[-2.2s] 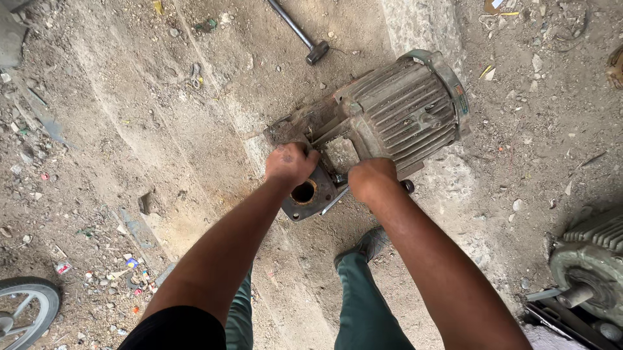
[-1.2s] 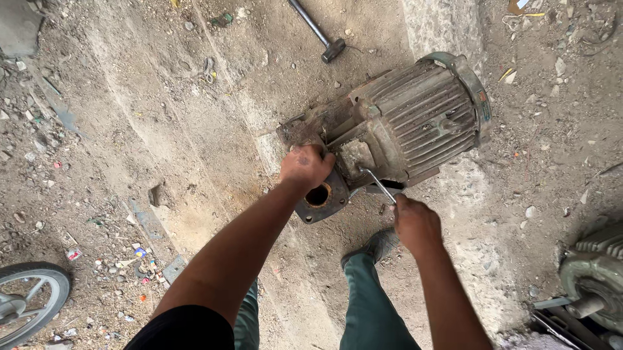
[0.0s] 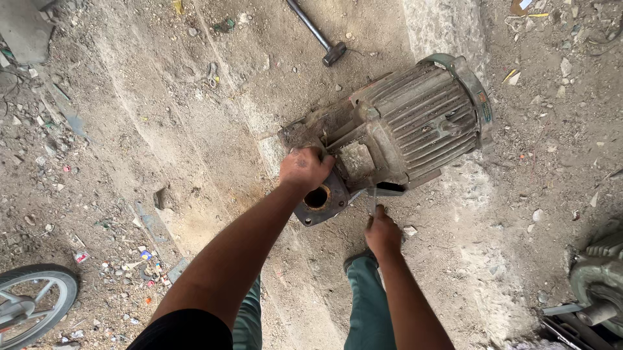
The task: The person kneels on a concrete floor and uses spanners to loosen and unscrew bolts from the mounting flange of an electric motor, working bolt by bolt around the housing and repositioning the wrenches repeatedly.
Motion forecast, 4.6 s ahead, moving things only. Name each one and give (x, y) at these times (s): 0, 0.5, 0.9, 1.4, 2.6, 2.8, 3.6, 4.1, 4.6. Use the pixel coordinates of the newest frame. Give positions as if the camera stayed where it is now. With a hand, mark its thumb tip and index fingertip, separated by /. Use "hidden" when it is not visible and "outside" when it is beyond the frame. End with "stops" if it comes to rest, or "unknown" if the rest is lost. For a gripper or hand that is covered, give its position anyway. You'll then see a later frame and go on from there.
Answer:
steel ring spanner: (375, 200) (365, 183) hidden hidden (359, 185) (365, 188) (383, 198) (361, 186) (369, 199)
right hand: (371, 217)/(379, 212) (390, 192)/(390, 193) (366, 177)/(368, 181) (380, 211)/(382, 215) (380, 190)/(381, 196) (378, 209)/(379, 211) (388, 214)/(397, 213) (382, 199)/(384, 202) (373, 215)/(378, 209)

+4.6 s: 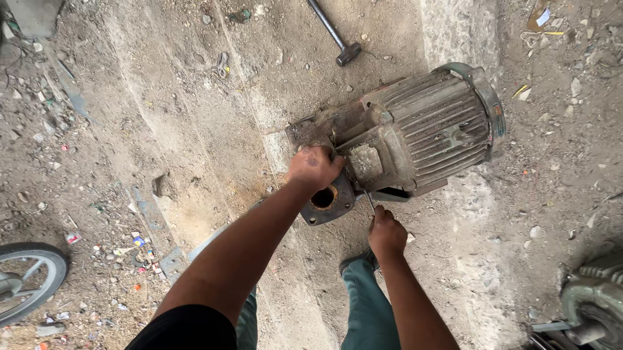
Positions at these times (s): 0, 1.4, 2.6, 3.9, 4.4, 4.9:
steel ring spanner: (371, 202) (369, 208) (372, 188) (369, 206) (370, 202) (398, 211)
left hand: (343, 157)/(330, 163) (341, 156)/(327, 163) (341, 155)/(330, 158) (340, 156)/(329, 159) (338, 155)/(329, 161) (359, 177)/(353, 167)
right hand: (374, 219)/(380, 213) (370, 227)/(376, 224) (393, 207)/(396, 210) (368, 218)/(377, 222) (375, 202)/(374, 222) (391, 228)/(376, 245)

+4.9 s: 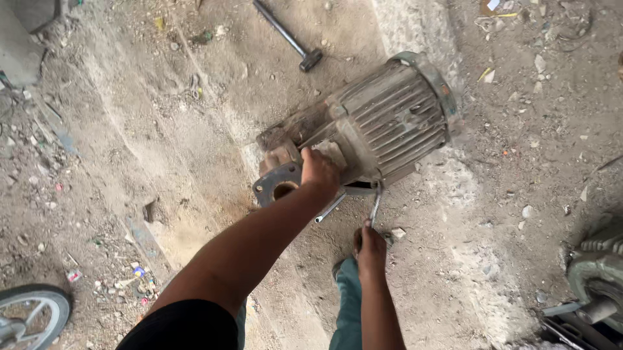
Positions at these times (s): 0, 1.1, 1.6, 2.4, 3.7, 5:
steel ring spanner: (376, 205) (347, 194) (344, 184) (347, 200) (351, 190) (360, 191)
left hand: (332, 176)/(326, 167) (295, 190)/(277, 150) (299, 227)/(275, 160) stops
right hand: (370, 223)/(358, 242) (363, 213)/(364, 201) (361, 203)/(361, 201) (351, 225)/(356, 213) (363, 208)/(366, 201) (373, 216)/(377, 210)

